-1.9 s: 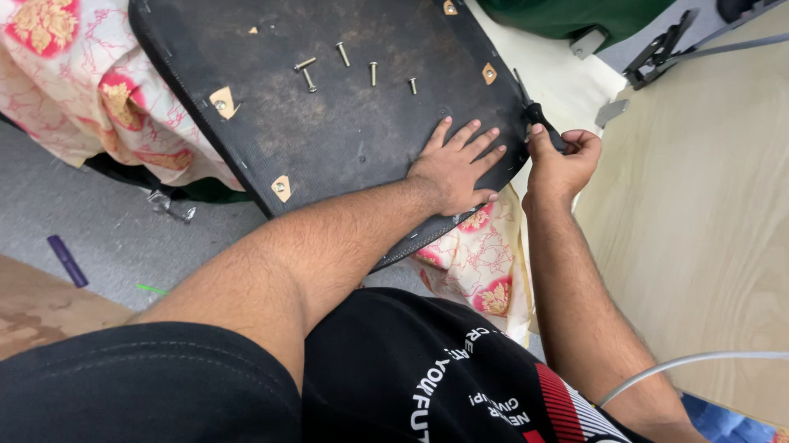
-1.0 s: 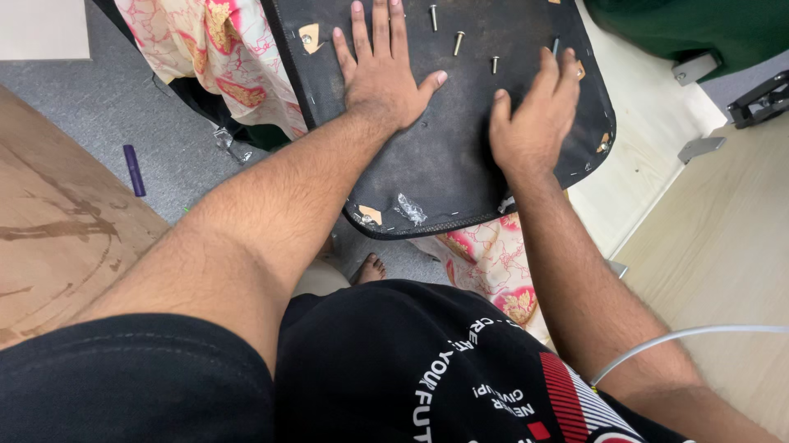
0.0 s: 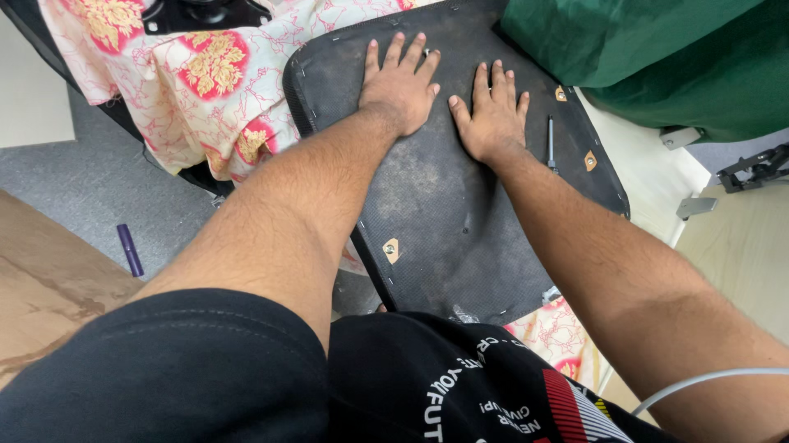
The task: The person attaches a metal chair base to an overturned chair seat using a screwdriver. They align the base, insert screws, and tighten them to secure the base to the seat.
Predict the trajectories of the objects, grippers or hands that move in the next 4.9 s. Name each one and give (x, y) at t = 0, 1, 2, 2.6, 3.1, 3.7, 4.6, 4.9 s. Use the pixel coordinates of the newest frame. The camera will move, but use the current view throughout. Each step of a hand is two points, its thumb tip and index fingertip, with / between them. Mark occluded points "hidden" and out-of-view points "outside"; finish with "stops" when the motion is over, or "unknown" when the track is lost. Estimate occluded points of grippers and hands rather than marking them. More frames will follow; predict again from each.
black chair base with metal mounting plate and column: (203, 10) (203, 10) (203, 10) outside outside outside (413, 77) (484, 123)
silver screw: (427, 52) (424, 25) stops
silver screw: hidden (503, 72) (511, 53) stops
left hand: (433, 84)/(431, 51) (403, 71)/(383, 20) (201, 22)/outside (272, 16)/outside (297, 12)/outside outside (505, 155)/(468, 95) (545, 198)/(520, 142)
right hand: (451, 98)/(484, 63) (477, 115)/(506, 76) outside outside outside outside outside outside/(554, 20)

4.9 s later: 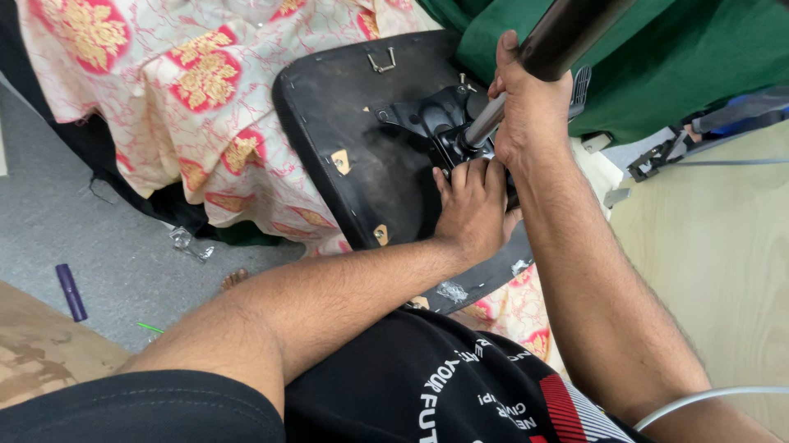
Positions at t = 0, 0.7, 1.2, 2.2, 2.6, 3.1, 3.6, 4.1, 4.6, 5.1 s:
black chair base with metal mounting plate and column: (466, 143) (485, 147) (471, 130) (468, 139) (480, 135) (466, 133) (460, 128) stops
left hand: (521, 212)/(495, 162) (526, 207)/(505, 164) (516, 191)/(493, 142) (513, 199)/(497, 148) (492, 201)/(495, 146) (396, 145)/(381, 102) (393, 133)/(376, 100) stops
right hand: (501, 33)/(517, 57) (507, 57)/(519, 71) (495, 29)/(504, 50) (511, 121)/(527, 77) (527, 184)/(545, 175) (514, 185)/(529, 164) (488, 166)/(509, 161) (491, 162)/(515, 158) stops

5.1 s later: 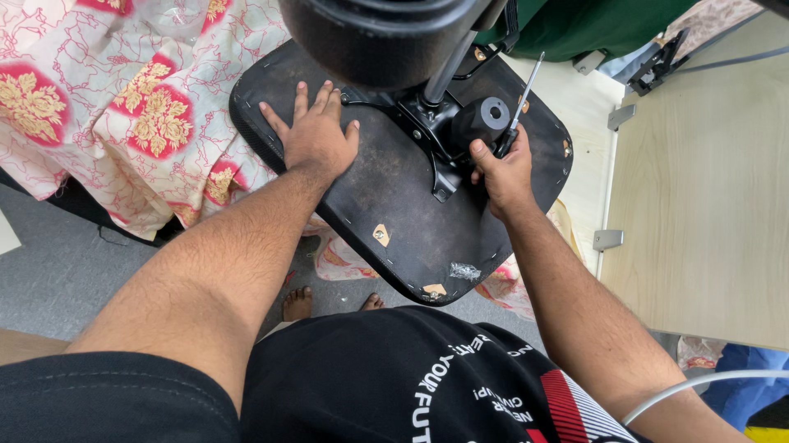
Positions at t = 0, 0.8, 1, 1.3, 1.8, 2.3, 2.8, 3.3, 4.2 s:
black-handled screwdriver: (512, 128) (513, 132) (515, 135) (515, 135) (516, 134) (515, 136) (513, 167) (523, 169) (492, 192)
black chair base with metal mounting plate and column: (430, 103) (434, 120) (434, 110) (435, 110) (437, 110) (436, 107) (450, 101) stops
silver screw: (329, 47) (329, 47) (329, 47) (329, 47) (329, 47) (329, 47) (329, 47) (342, 62) (367, 89)
left hand: (350, 126)/(330, 89) (355, 129)/(339, 105) (356, 127)/(338, 93) (356, 128)/(339, 94) (357, 130)/(339, 98) (357, 128)/(338, 94) (341, 75)/(342, 60) (342, 49)/(350, 41) (368, 94)/(370, 90)
right hand: (470, 141)/(494, 119) (473, 146)/(496, 126) (474, 144)/(498, 127) (475, 146)/(497, 130) (476, 148)/(499, 125) (479, 144)/(498, 129) (486, 169)/(506, 156) (496, 167)/(515, 159) (465, 201)/(484, 188)

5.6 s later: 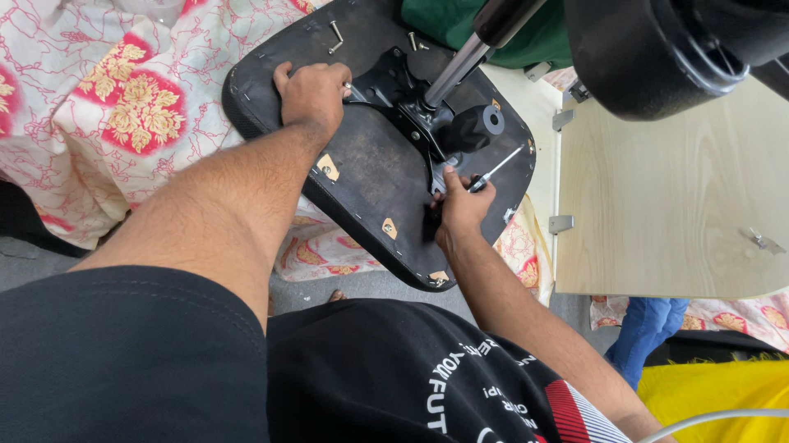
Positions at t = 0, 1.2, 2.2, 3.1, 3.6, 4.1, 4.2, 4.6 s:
black-handled screwdriver: (481, 182) (421, 102) (404, 58) (398, 45) (391, 45) (390, 44) (392, 46) (386, 40)
left hand: (342, 85)/(347, 88) (352, 96)/(348, 93) (353, 96)/(351, 93) (358, 98)/(354, 91) stops
right hand: (448, 168)/(474, 175) (426, 92)/(453, 72) (417, 33)/(445, 14) outside outside outside outside (389, 7)/outside

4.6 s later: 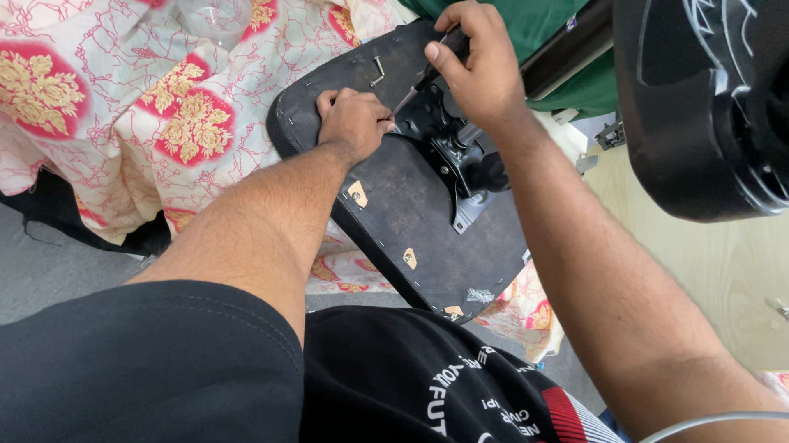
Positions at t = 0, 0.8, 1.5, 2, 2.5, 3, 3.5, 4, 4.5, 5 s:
black-handled screwdriver: (427, 76) (430, 81) (418, 97) (412, 95) (419, 87) (414, 88) (407, 89) (401, 89) (391, 86) (376, 82)
silver screw: (391, 118) (389, 119) (384, 130) (384, 134) stops
left hand: (392, 125)/(390, 124) (391, 123)/(389, 123) (387, 134)/(389, 126) (386, 140)/(387, 130) stops
right hand: (432, 47)/(444, 26) (440, 58)/(459, 41) (430, 78)/(453, 69) (422, 72)/(442, 66) (435, 67)/(446, 56) (436, 74)/(445, 59) (423, 78)/(433, 63) (410, 95)/(412, 78) (399, 86)/(401, 66) (388, 81)/(387, 55)

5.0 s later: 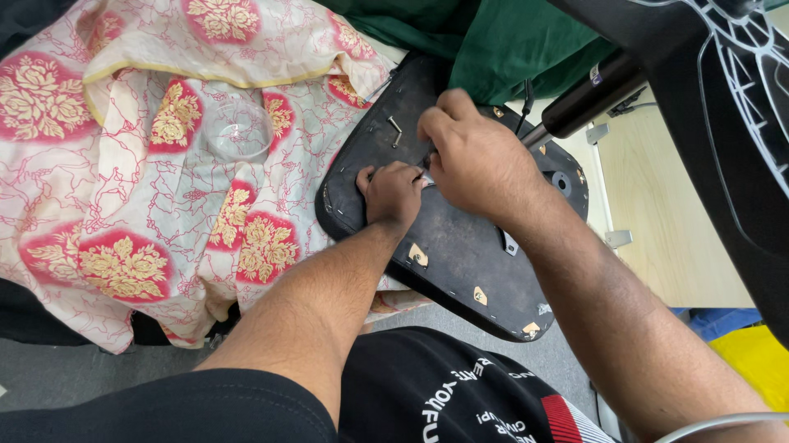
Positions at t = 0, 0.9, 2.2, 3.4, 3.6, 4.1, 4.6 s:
black-handled screwdriver: (427, 161) (441, 156) (440, 159) (447, 157) stops
right hand: (438, 158)/(432, 135) (450, 141)/(470, 115) (444, 131)/(463, 131) (449, 124)/(473, 123) (449, 161)/(451, 143) (457, 146)/(460, 127) (456, 145)/(460, 129)

